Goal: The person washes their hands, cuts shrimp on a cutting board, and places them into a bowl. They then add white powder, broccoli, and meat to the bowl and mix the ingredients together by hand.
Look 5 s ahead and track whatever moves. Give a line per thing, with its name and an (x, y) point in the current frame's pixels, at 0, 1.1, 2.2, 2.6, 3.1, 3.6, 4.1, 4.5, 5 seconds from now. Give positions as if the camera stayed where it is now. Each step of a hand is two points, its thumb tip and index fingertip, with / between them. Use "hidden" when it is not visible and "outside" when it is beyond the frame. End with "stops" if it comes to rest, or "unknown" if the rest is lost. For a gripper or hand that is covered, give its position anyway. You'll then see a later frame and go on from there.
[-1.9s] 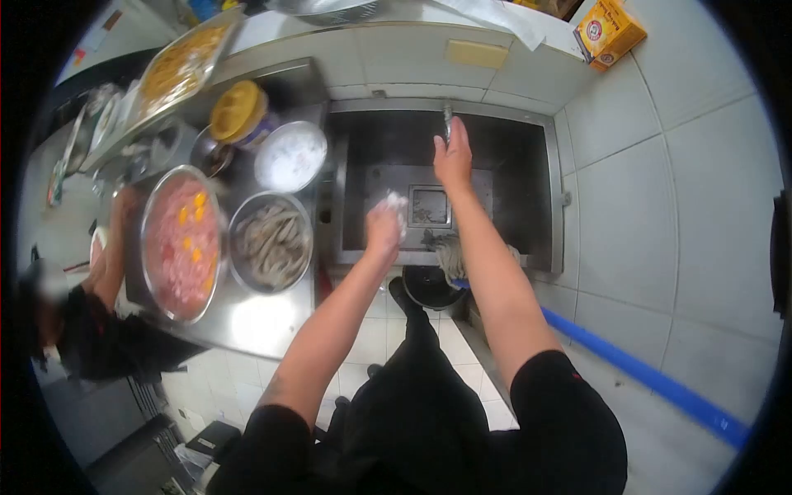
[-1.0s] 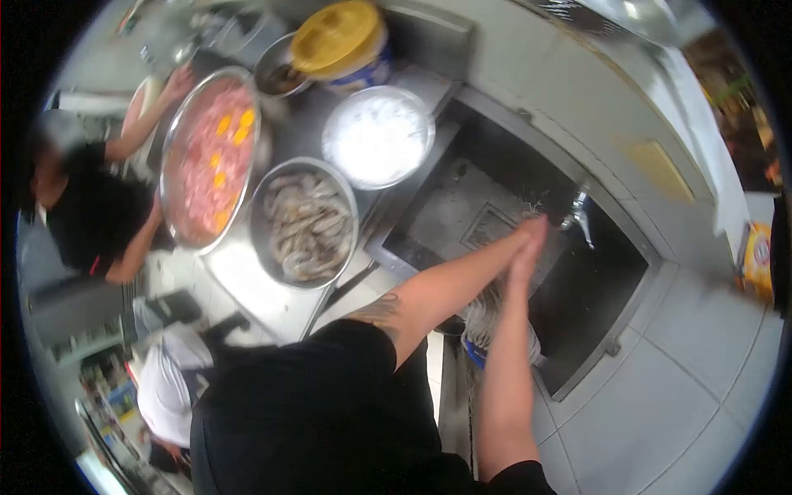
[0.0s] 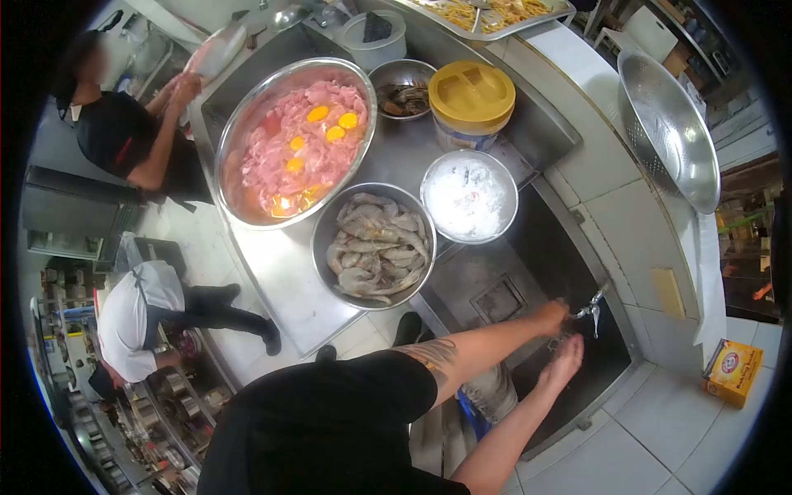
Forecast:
left hand: (562, 322)/(566, 314) (157, 231)/(159, 222) (119, 252)/(119, 247) (120, 241)/(121, 240) (73, 199)/(71, 199) (102, 261)/(100, 262) (94, 280)/(93, 283) (108, 286)/(110, 289) (86, 314)/(87, 316)
right hand: (575, 335)/(579, 328) (159, 232)/(161, 222) (150, 167)/(154, 166) (140, 157)/(143, 154) (83, 149)/(84, 150) (83, 204)/(83, 204) (82, 232)/(82, 234) (74, 277)/(75, 279) (75, 312)/(77, 313)

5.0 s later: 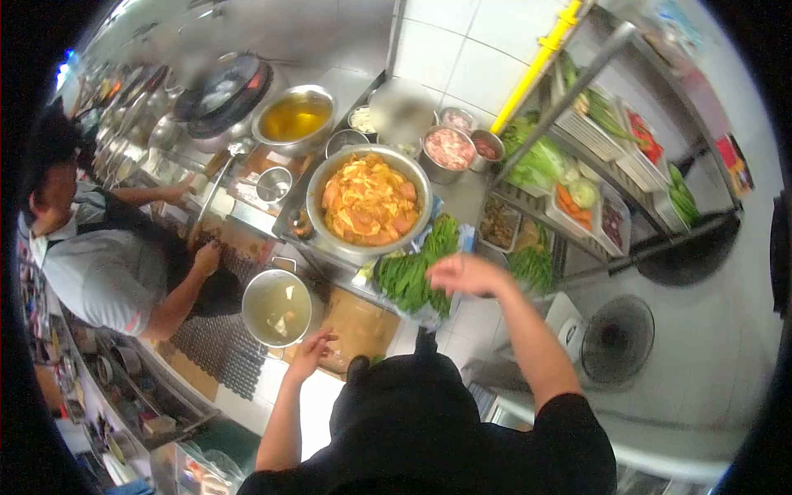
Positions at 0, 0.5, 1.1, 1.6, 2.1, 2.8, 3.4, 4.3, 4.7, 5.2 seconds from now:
small steel bowl of raw shrimp: hidden (412, 120) (461, 144) (463, 201) (465, 193) (465, 193) (465, 193) (465, 193) (465, 193) hidden
handful of raw shrimp: hidden hidden hidden hidden hidden (455, 214) (474, 207) (451, 238) (456, 223) (375, 398)
left hand: (321, 345)/(326, 335) (373, 440)/(374, 439) (437, 277)/(433, 274) (475, 217)/(472, 209) (476, 216)/(472, 215) (461, 221)/(455, 219) (458, 209)/(460, 213) (452, 241)/(448, 240) (422, 234)/(444, 228) (355, 394)/(360, 374)
right hand: (431, 277)/(427, 276) (423, 109)/(423, 104) (480, 135)/(476, 137) (477, 185)/(477, 182) (481, 197)/(476, 191) (470, 205)/(473, 194) (487, 196)/(484, 187) (462, 198)/(457, 193) (466, 203)/(453, 201) (432, 316)/(427, 315)

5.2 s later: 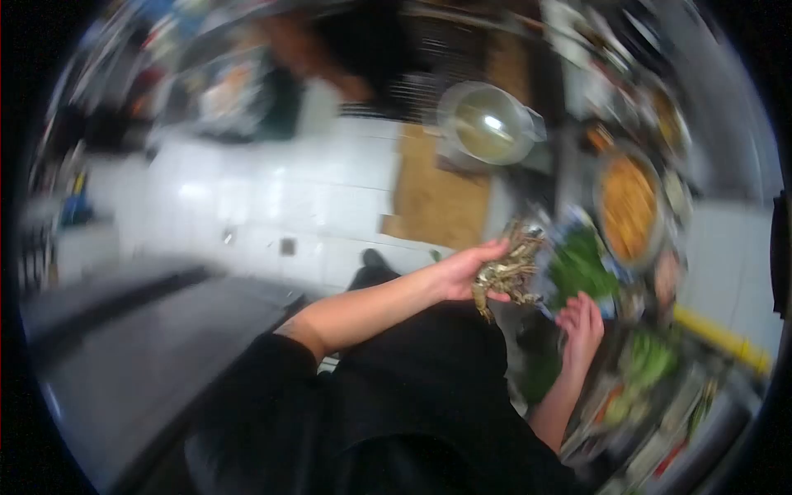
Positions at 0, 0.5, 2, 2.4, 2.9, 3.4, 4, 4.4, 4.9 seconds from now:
red-handled kitchen knife: hidden (167, 20) (167, 20) (167, 20) (159, 23) (161, 20) (162, 17) (151, 32) (158, 27)
handful of raw shrimp: (507, 266) (133, 212) (150, 16) (168, 3) (168, 2) (162, 10) stops
left hand: (501, 240)/(517, 240) (122, 215)/(129, 203) (156, 9)/(161, 9) outside outside (160, 12)/(166, 5) (155, 16)/(155, 13) (159, 9)/(162, 5) outside
right hand: (585, 303)/(579, 296) (286, 141)/(294, 143) (129, 12)/(133, 11) (131, 16)/(131, 17) (147, 27)/(153, 23) (143, 32)/(144, 33) (145, 27)/(145, 30) (135, 41)/(135, 45) (141, 37)/(142, 42)

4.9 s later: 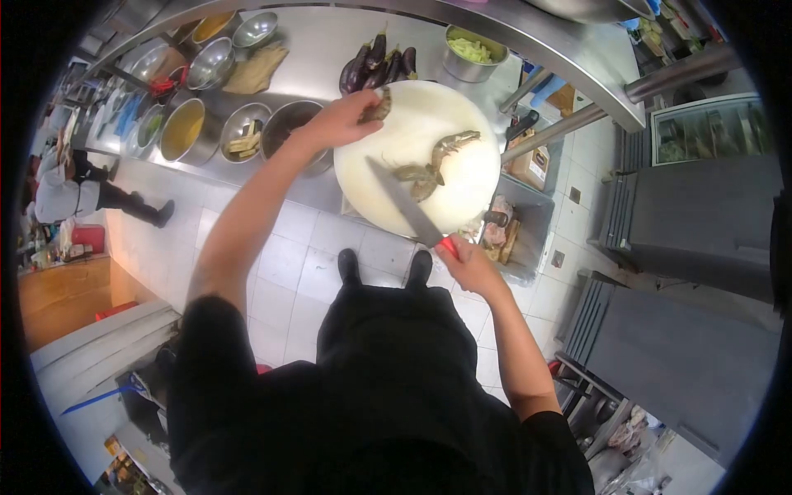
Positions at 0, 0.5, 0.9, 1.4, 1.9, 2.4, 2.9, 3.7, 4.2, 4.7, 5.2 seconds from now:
red-handled kitchen knife: (413, 213) (390, 177) (391, 183) (415, 245) (442, 190) (388, 170) (402, 183) (485, 235) (497, 251) (493, 251) (450, 223)
handful of raw shrimp: (427, 167) (413, 168) (408, 171) (440, 170) (441, 161) (441, 161) (441, 161) (441, 161) (435, 186) (424, 165) (429, 161)
left hand: (376, 131)/(379, 110) (370, 198)/(372, 184) (364, 197)/(368, 188) (459, 143)/(468, 117) (369, 127)/(371, 125) (370, 198)/(365, 188) (357, 188)/(348, 176) (413, 134)/(413, 107) (446, 171)/(447, 166) (369, 156)/(373, 144) (455, 184)/(445, 154)
right hand: (440, 249)/(448, 252) (415, 222)/(426, 217) (419, 218)/(434, 217) (442, 276)/(454, 270) (455, 231)/(460, 236) (411, 220)/(421, 211) (437, 219)/(442, 210) (484, 265)/(477, 264) (491, 285)/(484, 283) (486, 289)/(481, 287) (440, 250)/(435, 252)

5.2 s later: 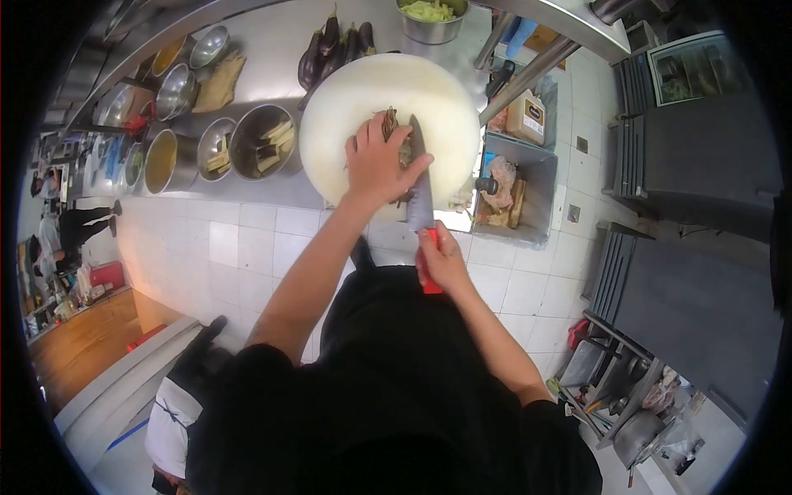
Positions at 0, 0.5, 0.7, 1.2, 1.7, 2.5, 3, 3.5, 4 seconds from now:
red-handled kitchen knife: (421, 204) (378, 216) (317, 164) (405, 105) (287, 159) hidden hidden hidden hidden
handful of raw shrimp: (394, 139) (392, 141) (349, 137) (281, 192) (206, 286) (96, 282) (67, 231) (64, 231) (55, 209)
small steel mixing bowl: hidden hidden hidden hidden hidden (82, 146) (82, 146) (81, 147) (66, 161)
left hand: (425, 158)/(409, 128) (398, 155)/(394, 135) (333, 109)/(334, 88) (259, 180)/(265, 154) (187, 280)/(187, 264) (93, 279)/(91, 271) (61, 232)/(61, 222) (60, 230)/(60, 222) (53, 205)/(55, 200)
right hand: (421, 232)/(419, 234) (383, 232)/(384, 231) (363, 198)/(374, 194) (431, 151)/(439, 126) (256, 199)/(244, 179) (87, 275)/(85, 274) (74, 205)/(74, 201) (80, 140)/(80, 136) (64, 154)/(64, 151)

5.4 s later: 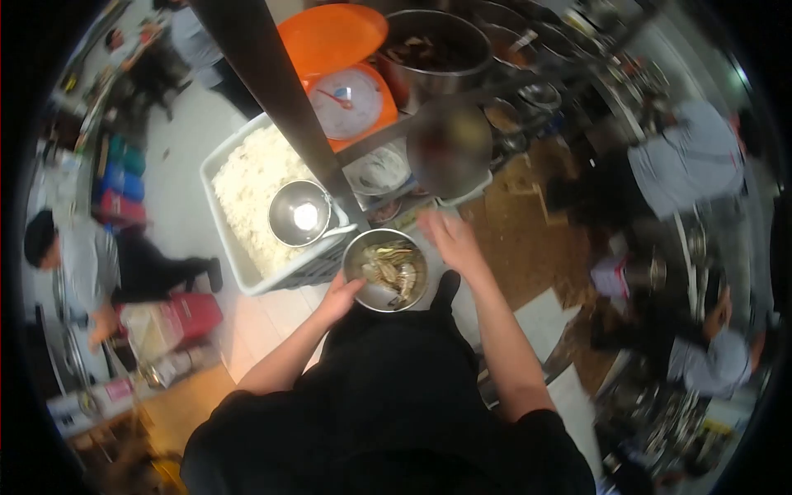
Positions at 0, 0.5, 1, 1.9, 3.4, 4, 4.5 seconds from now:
handful of raw shrimp: (389, 271) (394, 276) (430, 271) (417, 262) (431, 293) (441, 262) (456, 279)
small steel mixing bowl: (385, 270) (389, 279) (424, 271) (405, 259) (421, 287) (433, 261) (449, 278)
left hand: (366, 280)/(367, 260) (401, 305)/(388, 297) (437, 296)/(422, 290) (442, 275)/(408, 279) (458, 297)/(426, 305) (465, 281)/(441, 276) (478, 296)/(454, 291)
right hand: (422, 221)/(421, 221) (366, 163)/(364, 157) (359, 194)/(358, 191) (381, 249)/(375, 241) (428, 277)/(417, 281) (362, 177)/(349, 167) (366, 190)/(358, 188)

